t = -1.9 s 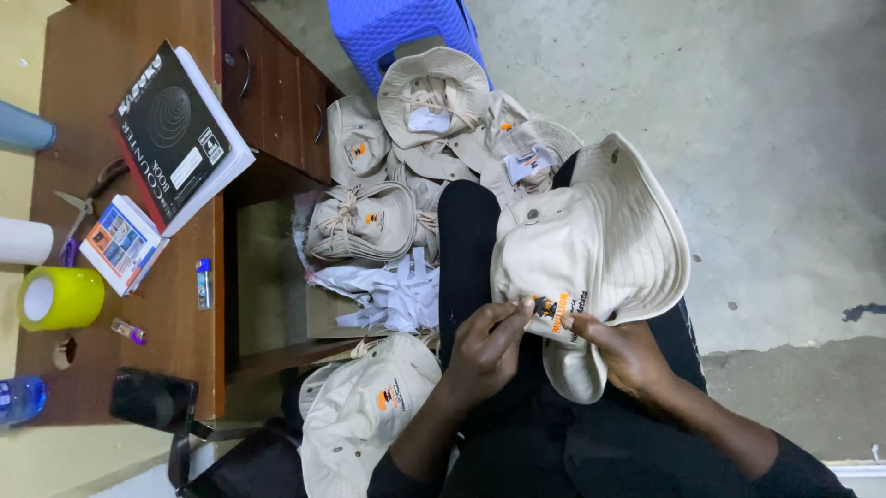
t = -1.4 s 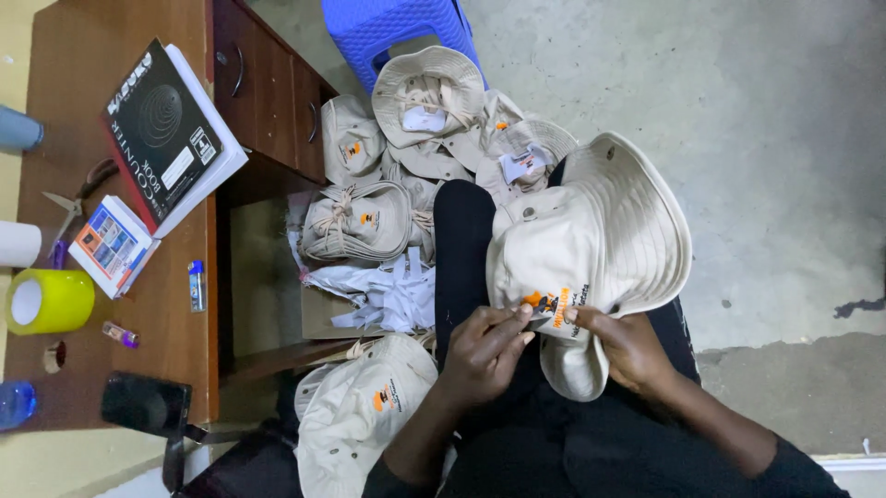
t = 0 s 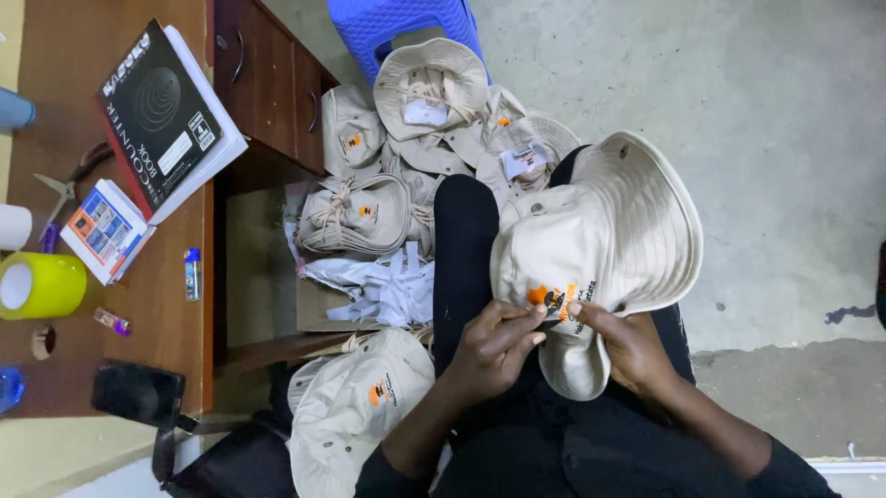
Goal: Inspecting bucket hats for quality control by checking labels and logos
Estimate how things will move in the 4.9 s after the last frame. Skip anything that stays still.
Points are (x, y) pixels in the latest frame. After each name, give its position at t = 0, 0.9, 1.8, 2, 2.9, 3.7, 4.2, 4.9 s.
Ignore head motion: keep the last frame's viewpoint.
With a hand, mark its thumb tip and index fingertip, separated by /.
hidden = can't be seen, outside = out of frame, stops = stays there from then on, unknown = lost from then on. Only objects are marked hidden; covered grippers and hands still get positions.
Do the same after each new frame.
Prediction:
beige bucket hat with orange logo: (594, 252) (588, 250) (588, 248) (588, 251) (589, 252) (586, 253) (575, 255) (568, 253)
left hand: (541, 333)/(547, 313) (529, 323)/(544, 319) (532, 326)/(533, 300) (532, 325)/(532, 298) (538, 328)/(540, 306) (526, 321)/(533, 303) (529, 331)/(538, 317) (515, 325)/(528, 320)

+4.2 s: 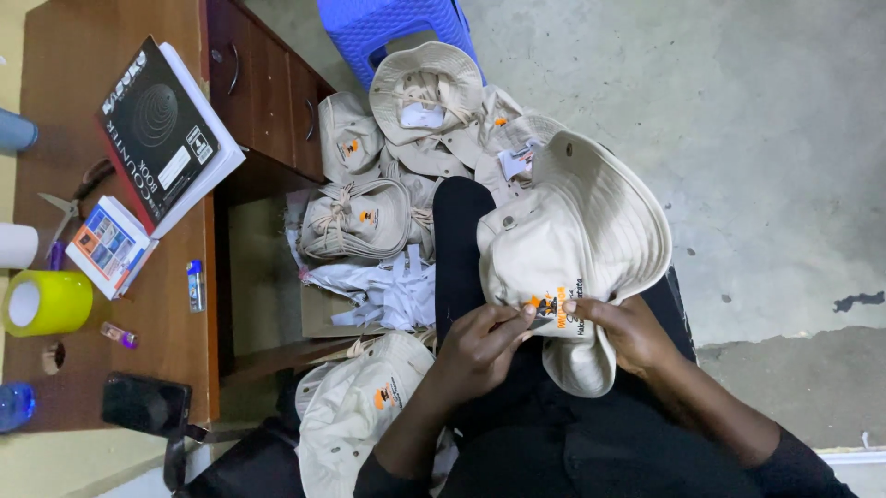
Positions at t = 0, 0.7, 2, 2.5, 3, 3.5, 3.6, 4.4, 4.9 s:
right hand: (566, 313)/(559, 286) (567, 308)/(560, 280) (557, 319)/(554, 289) (558, 323)/(554, 295) (554, 321)/(550, 293) (557, 323)/(553, 296) (550, 320)/(548, 293) (548, 322)/(549, 296) (558, 319)/(558, 294)

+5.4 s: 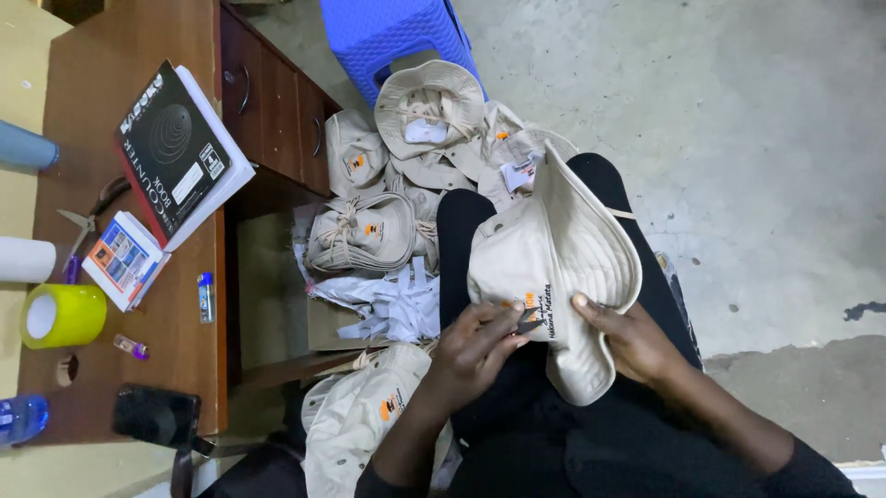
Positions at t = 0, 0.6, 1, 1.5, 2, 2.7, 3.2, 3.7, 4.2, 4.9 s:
beige bucket hat with orange logo: (558, 266) (545, 274) (542, 276) (541, 279) (541, 279) (544, 279) (539, 281) (540, 280) (550, 272) (552, 271)
left hand: (522, 335)/(523, 311) (520, 328)/(528, 313) (518, 331)/(527, 325) (519, 329)/(531, 321) (524, 327)/(530, 315) (517, 323)/(529, 311) (522, 326)/(534, 312) (522, 322)/(533, 310) (534, 344)/(540, 324) (537, 341)/(547, 317)
right hand: (573, 294)/(556, 286) (556, 300)/(550, 281) (554, 306)/(545, 282) (548, 308)/(548, 282) (547, 311)/(547, 287) (551, 308)/(550, 288) (548, 312)/(549, 286) (547, 311)/(548, 281) (562, 306)/(552, 276) (552, 304)/(556, 275)

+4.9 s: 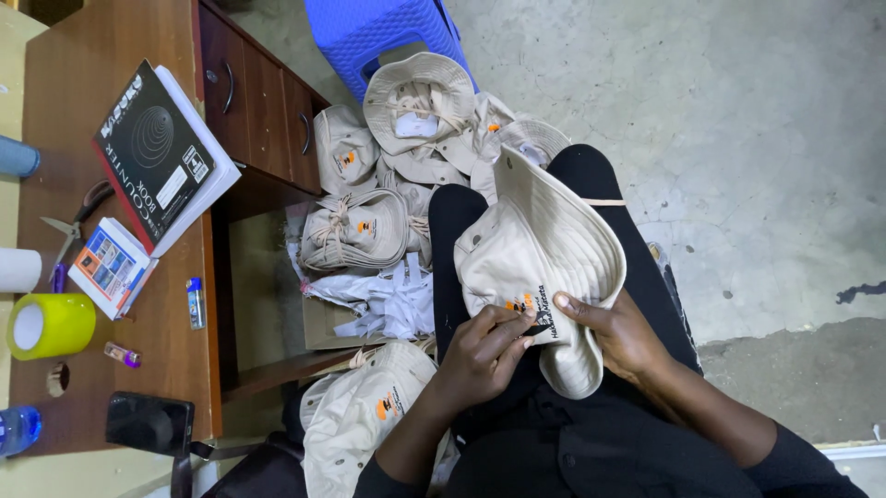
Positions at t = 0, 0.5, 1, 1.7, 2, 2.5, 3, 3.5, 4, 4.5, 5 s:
beige bucket hat with orange logo: (544, 266) (540, 268) (538, 267) (540, 267) (538, 268) (539, 269) (542, 268) (553, 261) (553, 260) (569, 261) (570, 258)
left hand: (531, 337)/(540, 314) (525, 326)/(537, 307) (526, 328)/(535, 320) (532, 337)/(537, 321) (531, 333)/(535, 326) (527, 330)/(530, 326) (530, 331)/(534, 323) (500, 349)/(499, 308) (498, 304)/(510, 280) (501, 310)/(509, 277) (506, 313)/(461, 260)
right hand: (545, 299)/(549, 269) (542, 298)/(546, 267) (544, 294)/(546, 265) (548, 293)/(549, 266) (548, 293)/(545, 270) (548, 293)/(547, 268) (553, 293)/(550, 269) (572, 293)/(557, 268) (583, 275)/(566, 266) (607, 267)/(563, 277) (606, 282)/(561, 274)

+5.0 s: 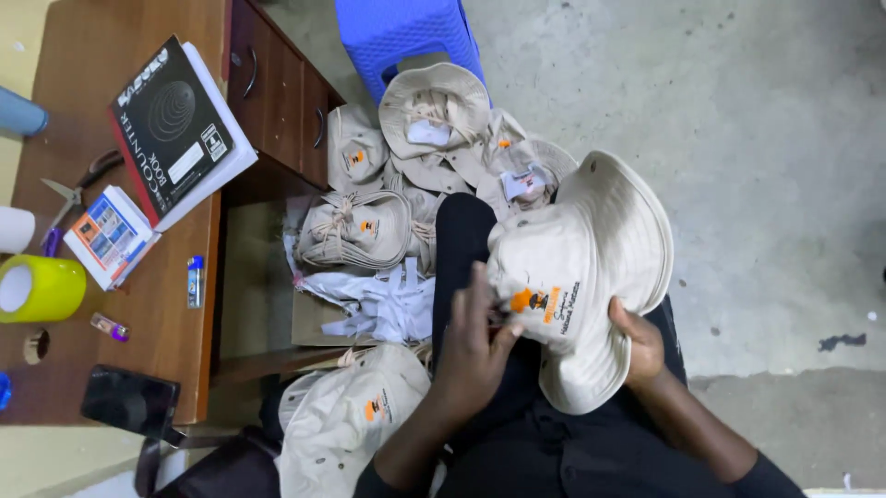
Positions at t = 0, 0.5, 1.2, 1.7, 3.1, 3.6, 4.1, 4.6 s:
beige bucket hat with orange logo: (581, 277) (580, 280) (583, 278) (583, 275) (623, 271) (617, 280) stops
red-handled thread snips: hidden (526, 314) (527, 317) (523, 307) (154, 358) stops
blue lighter: (195, 281) (195, 281) (195, 281) (195, 281) (460, 302) (512, 317) (510, 309) hidden
left hand: (517, 323)/(477, 266) (527, 322)/(526, 298) (522, 325)/(526, 299) (518, 319)/(527, 298) (444, 305)/(457, 300) (517, 288)/(522, 326) (509, 285)/(516, 319) (511, 290)/(511, 323)
right hand: (615, 304)/(570, 292) (617, 296)/(579, 296) (624, 288)/(585, 289) (606, 306)/(583, 296) (591, 345)/(583, 322) (601, 356)/(580, 346) (597, 357)/(577, 348) (595, 353)/(574, 341)

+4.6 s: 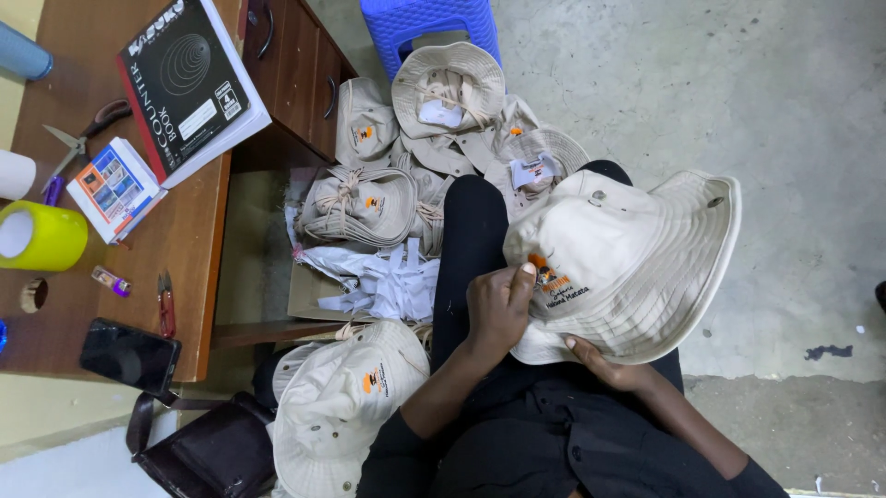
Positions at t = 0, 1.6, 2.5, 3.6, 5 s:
beige bucket hat with orange logo: (622, 267) (621, 267) (622, 263) (563, 244) (545, 255)
blue lighter: hidden hidden (516, 277) (182, 268) (182, 268)
left hand: (528, 266)/(523, 300) (562, 277)/(543, 308) (502, 255)/(504, 289) (559, 335)/(572, 293) (536, 286)/(538, 287)
right hand: (595, 340)/(576, 328) (589, 340)/(567, 328) (574, 349)/(586, 304) (568, 305)/(563, 275) (564, 282)/(561, 266)

